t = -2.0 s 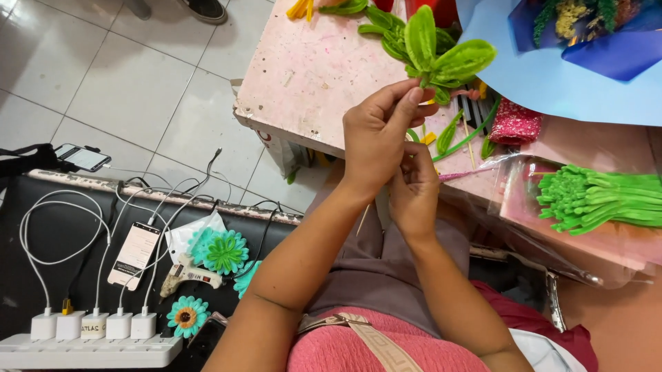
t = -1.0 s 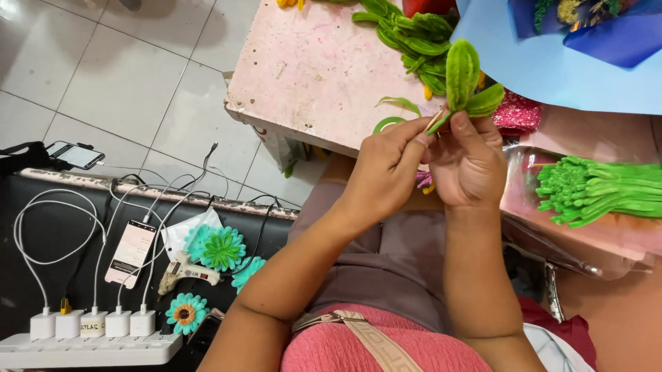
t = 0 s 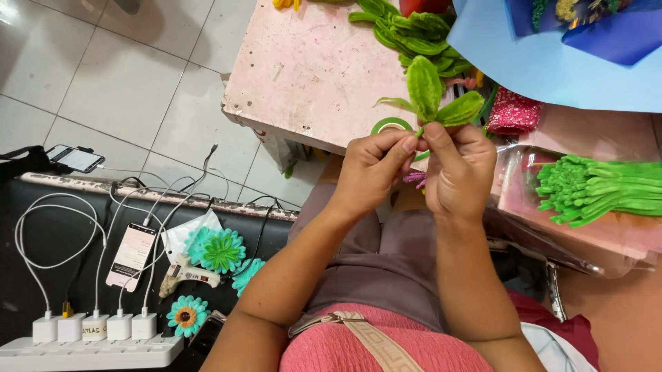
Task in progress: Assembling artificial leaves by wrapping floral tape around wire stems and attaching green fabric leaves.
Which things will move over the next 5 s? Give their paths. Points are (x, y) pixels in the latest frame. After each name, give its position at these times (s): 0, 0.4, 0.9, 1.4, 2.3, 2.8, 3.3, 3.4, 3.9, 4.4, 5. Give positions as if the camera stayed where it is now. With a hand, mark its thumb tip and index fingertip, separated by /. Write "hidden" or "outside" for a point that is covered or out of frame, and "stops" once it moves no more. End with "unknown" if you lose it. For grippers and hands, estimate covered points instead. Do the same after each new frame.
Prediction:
green leaf sprig on wooden skewer: (424, 126) (326, 110) (349, 143) (397, 111) (370, 44) (372, 52) (415, 115) (419, 118) (433, 128) (446, 134) (445, 141)
green floral tape roll: (393, 131) (393, 131) (393, 131) (383, 119) (359, 73) (357, 72) (352, 72) stops
left hand: (411, 136)/(425, 139) (322, 121)/(333, 133) (343, 146)/(352, 155) (386, 113)/(390, 126) (362, 50)/(367, 66) (367, 64)/(373, 80) (403, 126)/(403, 128) (406, 127)/(407, 125) (408, 134)/(417, 131) (419, 143)/(434, 123) (423, 147)/(443, 132)
right hand: (432, 127)/(435, 127) (488, 131)/(493, 120) (448, 120)/(437, 99) (426, 143)/(437, 125) unknown

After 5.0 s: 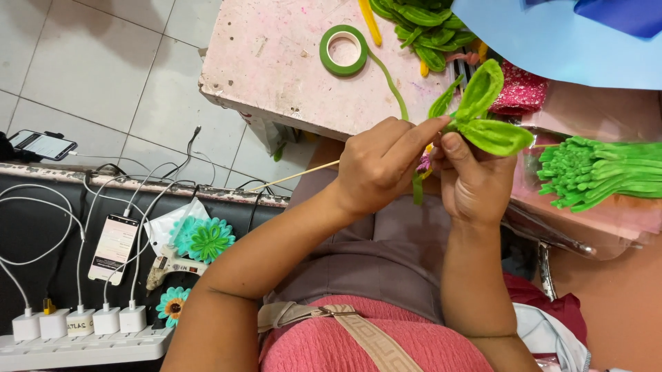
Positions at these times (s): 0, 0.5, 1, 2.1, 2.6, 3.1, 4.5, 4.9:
green leaf sprig on wooden skewer: (447, 128) (443, 136) (444, 137) (455, 131) (456, 125) (459, 128) (469, 142) (460, 125)
left hand: (424, 136)/(447, 119) (435, 141)/(439, 133) (435, 147)/(439, 149) (441, 140)/(444, 144) (447, 141)/(447, 138) (446, 147)/(447, 143) (443, 153)/(446, 160) (439, 147)/(445, 138)
right hand: (447, 134)/(456, 133) (452, 134)/(459, 134) (449, 144)/(461, 123) (463, 134)/(463, 125) (466, 126)/(465, 124) (469, 129)/(464, 133) (460, 148)/(446, 144) (451, 133)/(452, 137)

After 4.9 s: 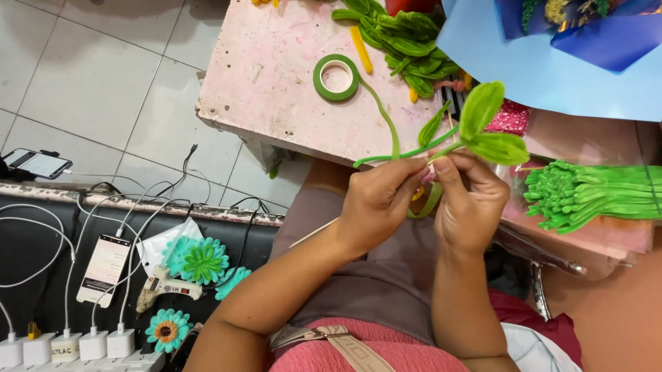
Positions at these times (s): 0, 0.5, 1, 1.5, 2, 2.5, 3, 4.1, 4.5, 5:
green leaf sprig on wooden skewer: (447, 151) (459, 155) (460, 153) (455, 149) (456, 151) (459, 154) (452, 152) (461, 148) (469, 161) (446, 158)
left hand: (427, 172)/(433, 163) (438, 180)/(435, 174) (428, 178)/(426, 173) (425, 176)/(429, 181) (424, 180)/(427, 180) (423, 182)/(425, 175) (427, 179)/(423, 176) (439, 174)/(435, 177) (447, 179)/(438, 186) (421, 175)/(416, 176)
right hand: (439, 158)/(440, 161) (447, 163)/(449, 167) (439, 160)/(437, 165) (437, 167)/(436, 166) (441, 169)/(434, 168) (442, 170)/(436, 168) (435, 171)/(429, 165) (446, 169)/(436, 168) (448, 170)/(442, 166) (464, 162)/(466, 153)

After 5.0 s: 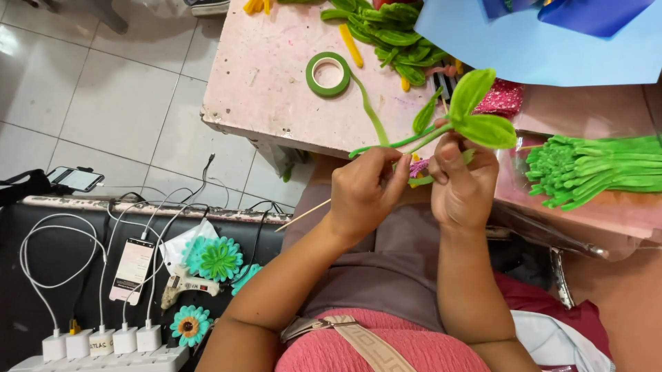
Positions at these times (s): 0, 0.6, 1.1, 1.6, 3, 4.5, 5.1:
green leaf sprig on wooden skewer: (429, 138) (404, 165) (311, 141) (268, 105) (363, 103) (389, 108) (303, 54)
green pipe-cleaner leaf: hidden hidden hidden (382, 51) (415, 118) (421, 108) (459, 90)
left hand: (405, 157)/(401, 158) (394, 177)/(393, 169) (320, 163)/(323, 154) (297, 135)/(300, 121) (358, 129)/(362, 110) (378, 132)/(386, 128) (303, 68)/(297, 58)
right hand: (448, 141)/(451, 133) (415, 154)/(414, 151) (376, 109)/(387, 84) (392, 62)/(395, 58) (405, 114)/(404, 115) (395, 122)/(399, 125) (438, 111)/(436, 107)

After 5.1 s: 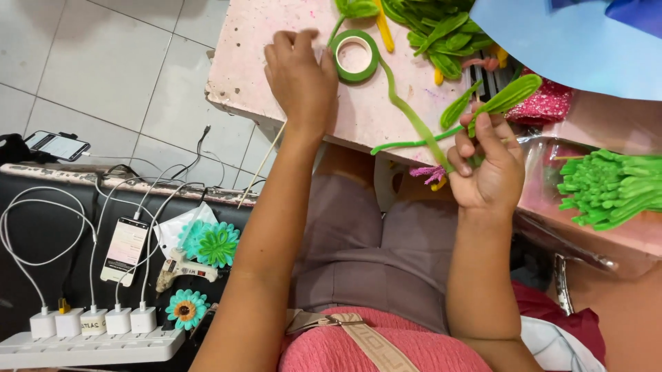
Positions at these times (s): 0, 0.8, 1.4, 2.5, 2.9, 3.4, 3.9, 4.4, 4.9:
green leaf sprig on wooden skewer: (333, 36) (318, 66) stops
green pipe-cleaner leaf: (509, 96) (492, 100) (469, 112) (460, 127) (448, 129) (462, 149) (458, 188) (423, 200) (411, 124)
green pipe-cleaner leaf: hidden (454, 64) (444, 96) (427, 101) (421, 103) (438, 110) (461, 149) (416, 203) (367, 102)
left hand: (328, 50)/(322, 38) (437, 96)/(431, 97) (431, 126)/(427, 117) (419, 134)/(422, 135) (411, 131)/(409, 138) (423, 141)/(420, 149) (431, 166)/(423, 165) (420, 179)/(405, 184) (376, 134)/(378, 138)
right hand: (481, 117)/(479, 112) (459, 113)/(465, 121) (438, 122)/(444, 128) (449, 128)/(446, 130) (462, 126)/(430, 121) (527, 139)/(464, 127) (461, 156)/(436, 145) (435, 156)/(427, 164) (435, 183)/(463, 143)

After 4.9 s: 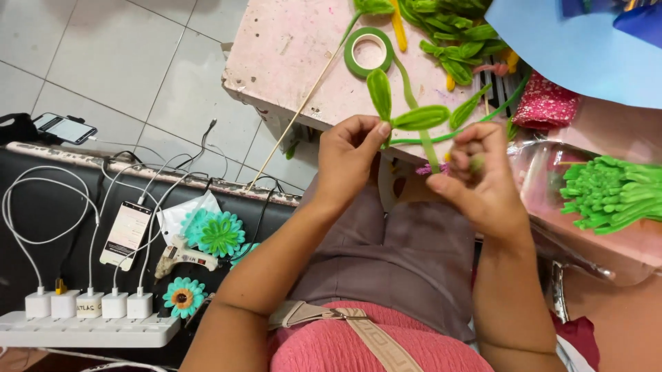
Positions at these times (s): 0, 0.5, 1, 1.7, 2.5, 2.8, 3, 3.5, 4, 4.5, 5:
green pipe-cleaner leaf: (421, 118) (415, 101) (439, 119) (452, 116) (483, 155) (481, 152) (476, 143) (471, 165) (457, 140) (474, 130) (459, 124)
green pipe-cleaner leaf: (380, 94) (373, 88) (393, 96) (413, 109) (456, 143) (460, 137) (453, 125) (459, 129) (460, 120) (441, 119) (425, 124)
left hand: (386, 126)/(387, 130) (382, 115)/(383, 115) (400, 124)/(398, 125) (415, 147)/(418, 142) (435, 182)/(434, 175) (439, 173)/(437, 173) (434, 160)/(426, 146) (422, 163)/(422, 154) (425, 160)/(422, 155) (429, 167)/(431, 172) (431, 153)/(424, 152)
right hand: (443, 174)/(471, 138) (414, 143)/(419, 133) (416, 141)/(424, 129) (419, 138)/(437, 129) (430, 185)/(437, 163) (433, 179)/(443, 162) (433, 159)/(444, 146) (418, 163)/(434, 151) (429, 155)/(438, 153) (436, 165)/(441, 155) (428, 153)/(432, 156)

